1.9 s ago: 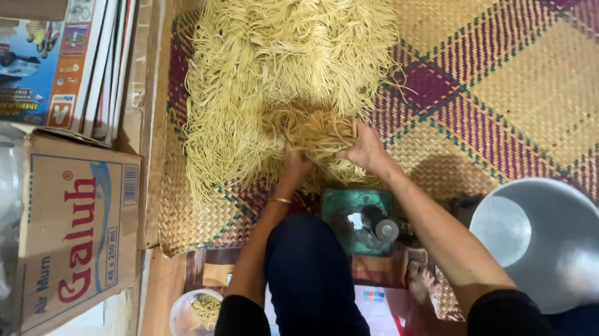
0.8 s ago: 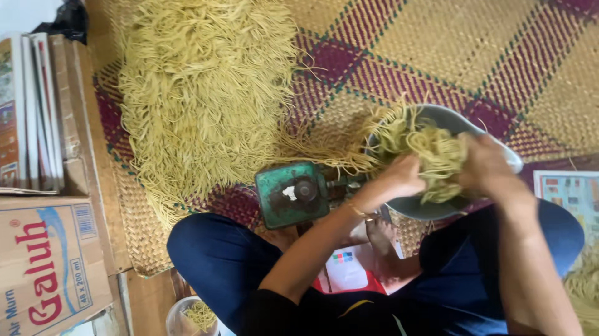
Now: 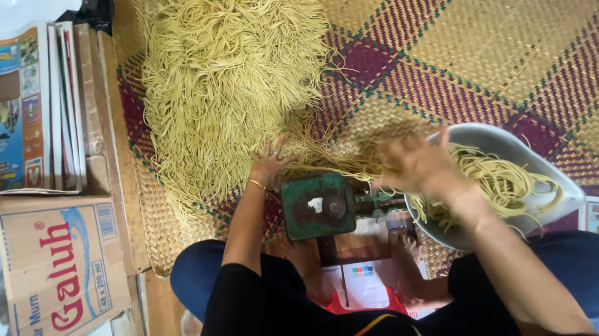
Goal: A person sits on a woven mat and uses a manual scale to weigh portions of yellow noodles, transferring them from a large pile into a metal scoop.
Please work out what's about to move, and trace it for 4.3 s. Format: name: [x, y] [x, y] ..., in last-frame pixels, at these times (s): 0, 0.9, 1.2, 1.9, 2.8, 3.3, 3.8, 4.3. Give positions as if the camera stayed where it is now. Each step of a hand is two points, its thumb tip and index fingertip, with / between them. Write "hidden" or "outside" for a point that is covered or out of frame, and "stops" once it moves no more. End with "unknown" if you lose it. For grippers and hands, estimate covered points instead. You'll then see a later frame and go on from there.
portion of yellow noodles: [487, 182] [492, 140] [488, 172] [468, 185] [477, 183] [472, 190] [469, 179] [469, 179]
left hand: [275, 177]/[296, 153] [507, 136]/[506, 106] [497, 162]/[512, 144] [369, 151]/[372, 138] [404, 119]/[409, 108] [479, 177]/[488, 156] [350, 132]/[367, 124] [332, 159]/[365, 158]
right hand: [370, 177]/[385, 146] [530, 156]/[551, 135] [543, 176]/[557, 150] [415, 139]/[428, 128] [531, 140]/[553, 124] [516, 184]/[528, 154] [509, 180]/[509, 176] [391, 189]/[415, 157]

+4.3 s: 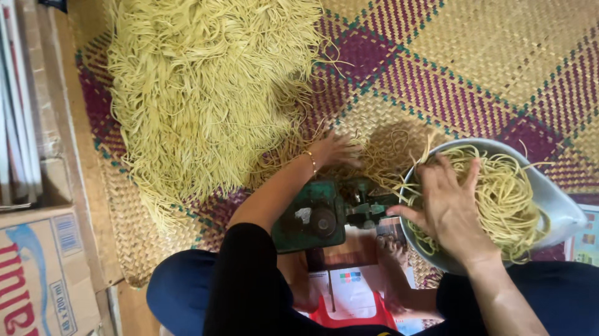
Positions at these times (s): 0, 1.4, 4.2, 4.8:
portion of yellow noodles: [487, 198] [491, 221] [459, 183] [459, 183]
left hand: [325, 159]/[360, 160] [513, 205]/[530, 171] [243, 141]/[258, 125] [258, 189]/[217, 161]
right hand: [392, 208]/[419, 173] [532, 223]/[548, 176] [506, 181]/[514, 166] [275, 73]/[283, 57]

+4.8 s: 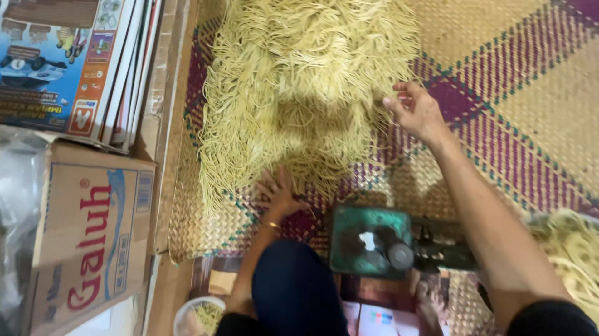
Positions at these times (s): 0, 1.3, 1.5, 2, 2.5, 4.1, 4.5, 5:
long clump of yellow noodles: [388, 56] [389, 78] [408, 117] [404, 106] [404, 108] [400, 129] [400, 110] [399, 68]
left hand: [311, 204]/[279, 166] [320, 207]/[279, 169] [319, 206]/[276, 169] [319, 205]/[275, 169] [314, 211]/[274, 169] [375, 136]/[353, 116] [388, 125]/[387, 121] outside/[470, 2]
right hand: [387, 102]/[394, 89] [407, 118]/[416, 74] [448, 179]/[421, 145] [397, 64]/[381, 59] [373, 86]/[376, 68] unknown

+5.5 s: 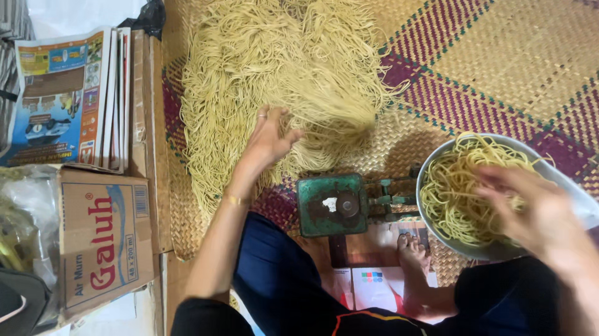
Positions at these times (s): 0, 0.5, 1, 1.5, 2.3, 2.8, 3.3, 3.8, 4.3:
small bunch of yellow noodles: hidden [374, 109] [353, 121] [318, 117] [389, 37] outside hidden hidden hidden
left hand: [307, 135]/[290, 114] [309, 176]/[294, 148] [307, 170]/[292, 144] [342, 135]/[327, 106] [370, 117]/[368, 101] outside [424, 170]/[443, 156] [351, 172]/[360, 163] [281, 159]/[302, 140]
right hand: [483, 187]/[483, 165] [379, 101]/[381, 100] [356, 125]/[360, 124] [323, 111]/[328, 106] outside outside [536, 217]/[538, 198] [532, 207]/[536, 192] [537, 191]/[537, 183]

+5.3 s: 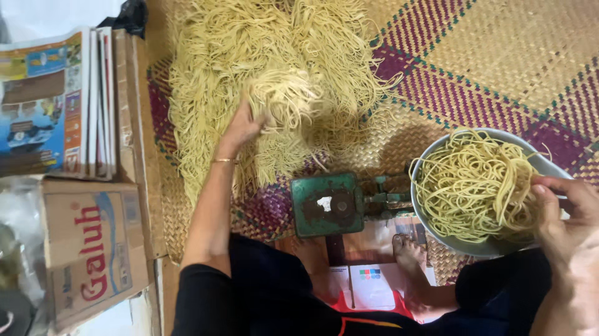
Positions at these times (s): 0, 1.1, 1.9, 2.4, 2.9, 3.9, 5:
small bunch of yellow noodles: [284, 96] [297, 111] [295, 111] [319, 87] outside hidden hidden
left hand: [270, 109]/[250, 81] [295, 217]/[294, 188] [298, 114]/[281, 79] [320, 36]/[332, 40] [496, 110]/[470, 24] [309, 192]/[311, 186] [390, 201]/[395, 197]
right hand: [541, 187]/[540, 182] [302, 140]/[304, 129] [293, 76]/[283, 67] [329, 108]/[315, 86] outside [566, 237]/[569, 221] [510, 223]/[518, 224]

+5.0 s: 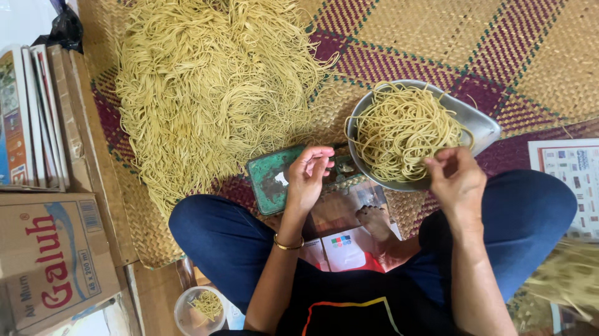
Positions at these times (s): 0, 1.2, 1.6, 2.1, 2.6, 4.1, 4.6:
portion of yellow noodles: [406, 133] [406, 133] [406, 133] [406, 133] [406, 133] [400, 133] [436, 126]
few yellow noodle strands: [440, 157] [543, 38] [440, 35] [221, 85] [230, 108] hidden hidden
left hand: [326, 157]/[331, 153] [543, 55]/[554, 45] outside [178, 42]/[201, 46] [222, 96]/[230, 101] [411, 102]/[389, 102] [462, 105]/[427, 87]
right hand: [430, 158]/[437, 157] [476, 122]/[519, 50] [449, 125]/[443, 128] [451, 163]/[456, 167] [455, 161]/[457, 155] [424, 118]/[435, 132] [472, 119]/[458, 114]

